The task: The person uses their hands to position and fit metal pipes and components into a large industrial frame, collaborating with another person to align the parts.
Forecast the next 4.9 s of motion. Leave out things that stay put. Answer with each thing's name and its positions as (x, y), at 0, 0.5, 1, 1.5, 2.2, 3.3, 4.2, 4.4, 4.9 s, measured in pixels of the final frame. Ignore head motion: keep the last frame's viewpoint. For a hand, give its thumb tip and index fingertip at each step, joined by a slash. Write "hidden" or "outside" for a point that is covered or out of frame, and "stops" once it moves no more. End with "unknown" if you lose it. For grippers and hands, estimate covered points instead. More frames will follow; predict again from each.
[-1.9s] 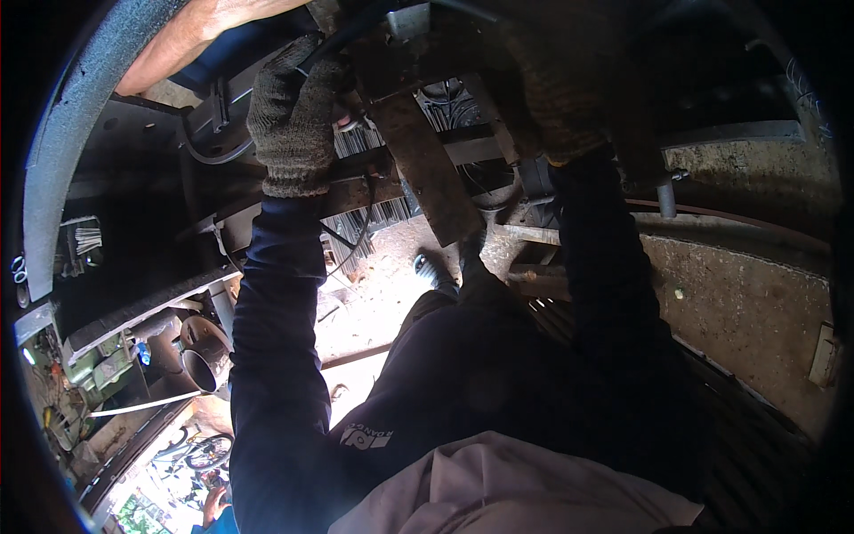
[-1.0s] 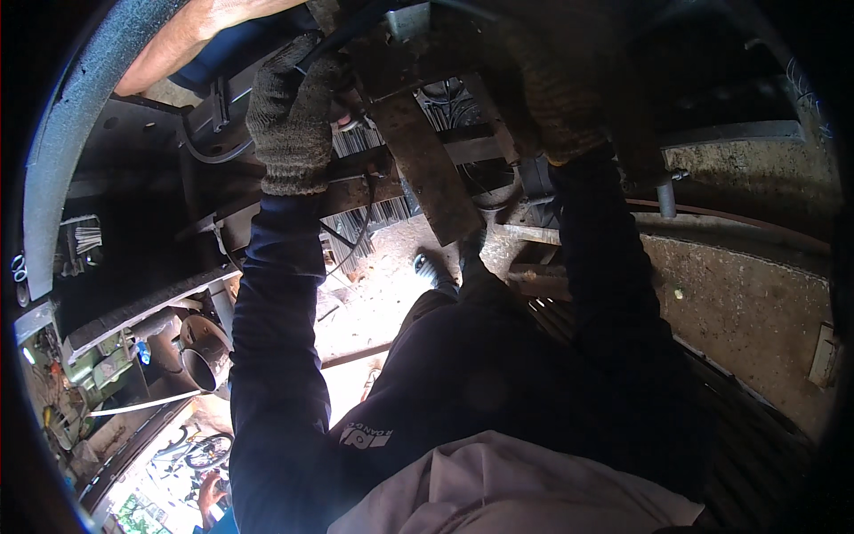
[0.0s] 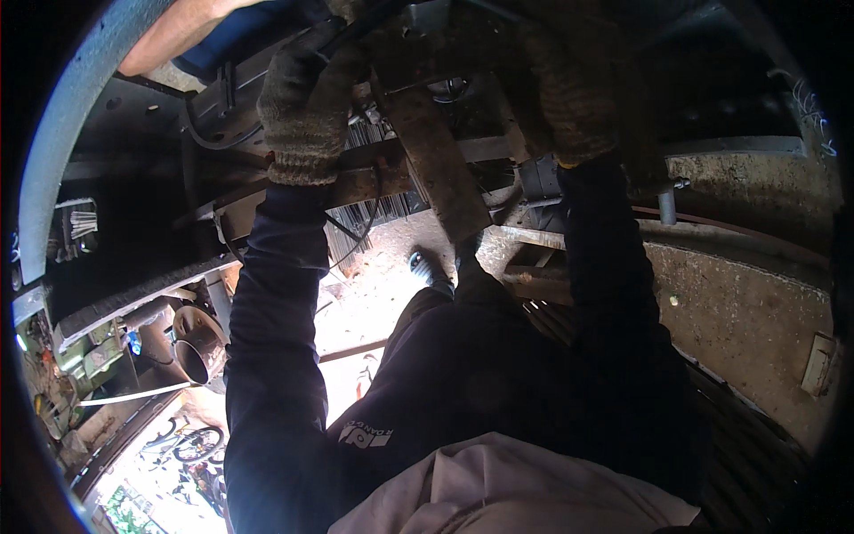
bent dark metal rod: (387, 8) (359, 32) (369, 27) (374, 25) (375, 25) stops
left hand: (350, 53)/(333, 34) (361, 58)/(342, 29) (369, 55)/(351, 28) (372, 56)/(356, 27) (375, 57)/(356, 28) (371, 57)/(354, 27) (373, 54)/(355, 25) (369, 56)/(352, 28) (363, 58)/(344, 32)

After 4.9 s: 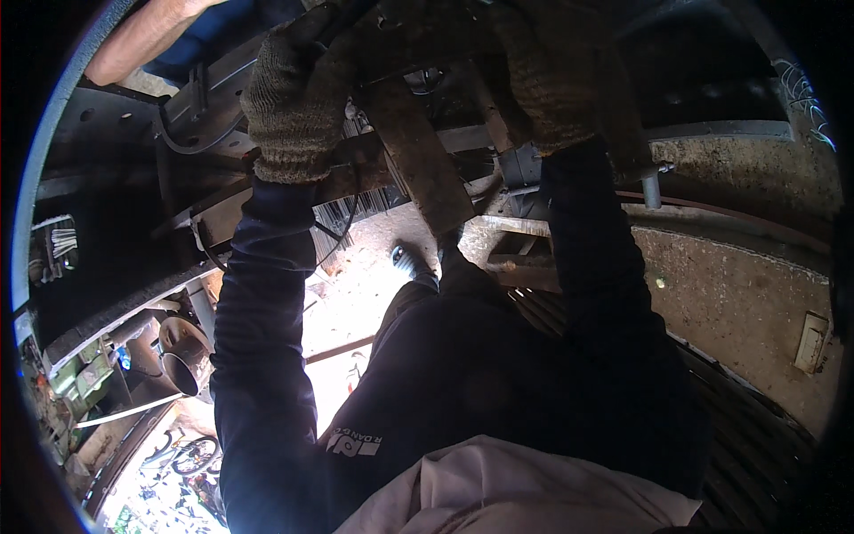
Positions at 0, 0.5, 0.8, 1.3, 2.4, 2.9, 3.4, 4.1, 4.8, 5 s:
bent dark metal rod: (356, 12) (356, 13) (356, 12) (350, 13) (339, 10) (333, 6) (342, 3) (361, 2) outside outside
left hand: (338, 51)/(319, 25) (345, 47)/(326, 20) (342, 49)/(322, 22) (340, 46)/(319, 21) (340, 34)/(318, 15) (336, 30)/(316, 9) (333, 35)/(318, 12) (333, 48)/(313, 29) (344, 52)/(327, 28) (348, 50)/(330, 25)
right hand: (511, 1)/outside (512, 9)/outside (509, 8)/outside (512, 5)/outside (508, 3)/outside outside outside (505, 3)/outside (499, 12)/outside (496, 13)/outside

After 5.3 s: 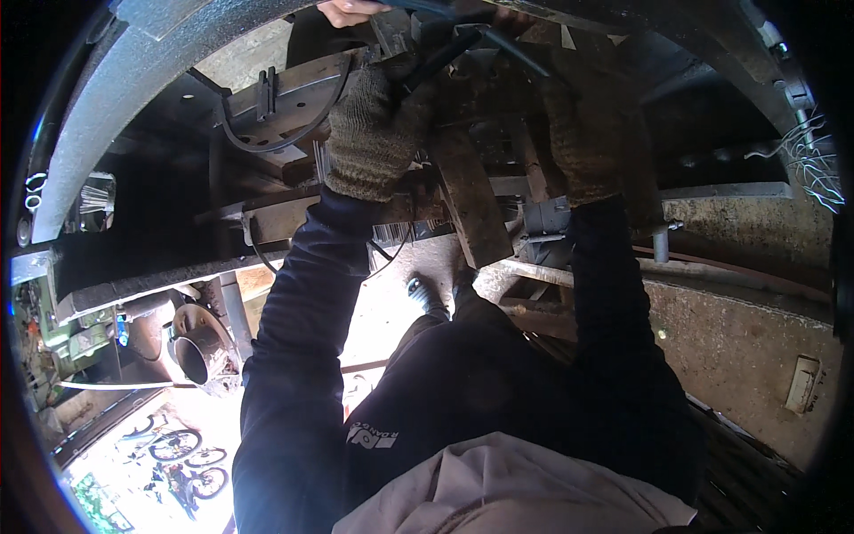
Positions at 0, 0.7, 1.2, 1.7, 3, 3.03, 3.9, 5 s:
left hand: (422, 91)/(411, 65) (433, 91)/(417, 67) (443, 89)/(412, 76) (446, 91)/(415, 66) (435, 83)/(416, 56) (434, 83)/(415, 56) (422, 81)/(401, 60) (419, 83)/(402, 60)

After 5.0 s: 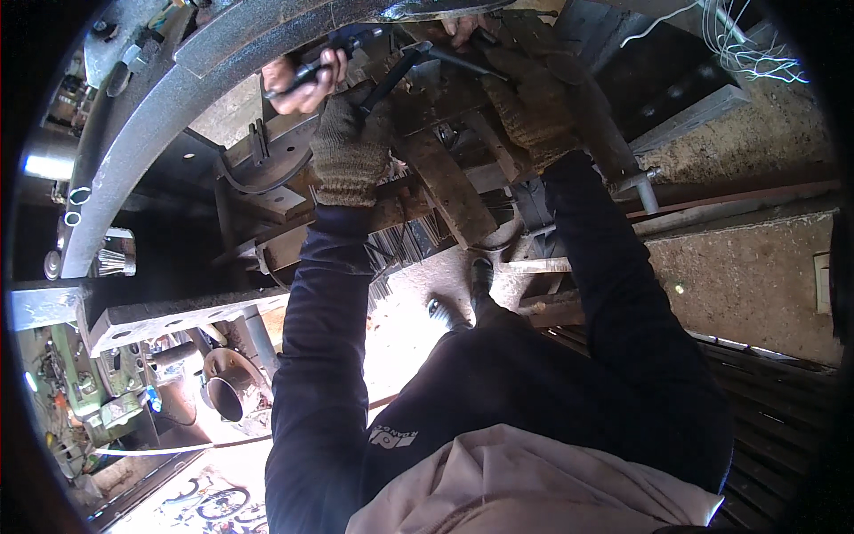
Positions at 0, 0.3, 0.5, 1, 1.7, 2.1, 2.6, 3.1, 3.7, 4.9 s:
bent dark metal rod: (422, 49) (423, 48) (422, 49) (422, 53) (425, 56) (419, 53) (412, 54) (409, 59) (412, 58) (391, 50)
left hand: (384, 105)/(366, 90) (385, 106)/(365, 88) (383, 104)/(366, 86) (388, 101)/(370, 85) (374, 103)/(338, 85) (380, 87)/(331, 60) (385, 71)/(364, 58) (385, 69)/(375, 48) (392, 76)/(375, 60) (360, 68)/(340, 55)
right hand: (487, 79)/(488, 51) (489, 79)/(490, 53) (486, 79)/(490, 53) (488, 80)/(498, 49) (489, 66)/(489, 43) (465, 30)/(460, 24) (469, 17)/(458, 13) (469, 25)/(464, 15) (468, 32)/(477, 7) (450, 37)/(446, 13)

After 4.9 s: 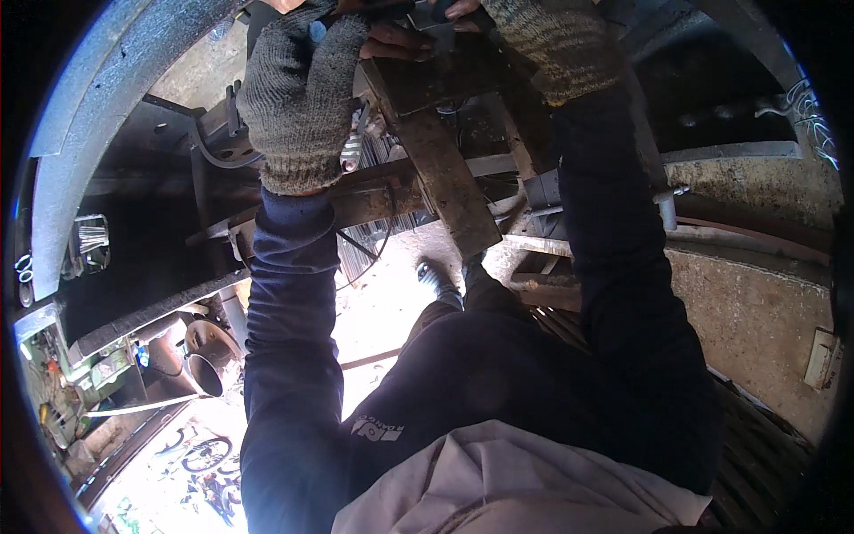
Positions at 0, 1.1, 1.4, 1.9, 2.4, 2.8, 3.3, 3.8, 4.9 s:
bent dark metal rod: (394, 5) (378, 10) (374, 12) (393, 15) (405, 13) (406, 14) (417, 12) (418, 11) (426, 13)
left hand: (346, 30)/(324, 12) (344, 39)/(323, 17) (346, 41)/(328, 24) (359, 43)/(343, 27) (370, 40)/(351, 21) (371, 33)/(352, 13) (376, 40)/(354, 13) (374, 43)/(348, 18) (378, 47)/(349, 22)

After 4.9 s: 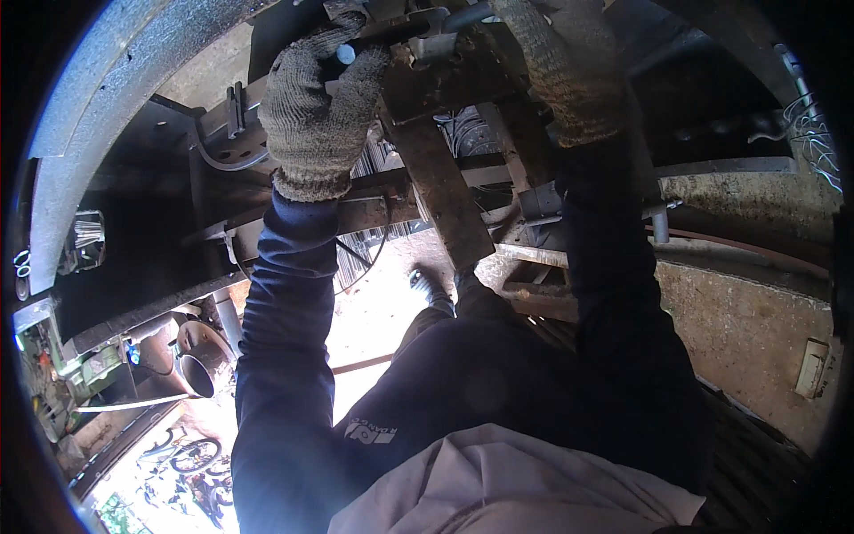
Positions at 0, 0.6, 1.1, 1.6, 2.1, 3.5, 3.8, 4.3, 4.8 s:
right hand: (516, 12)/outside (515, 8)/outside (516, 5)/outside (502, 10)/outside (493, 13)/outside (494, 12)/outside stops

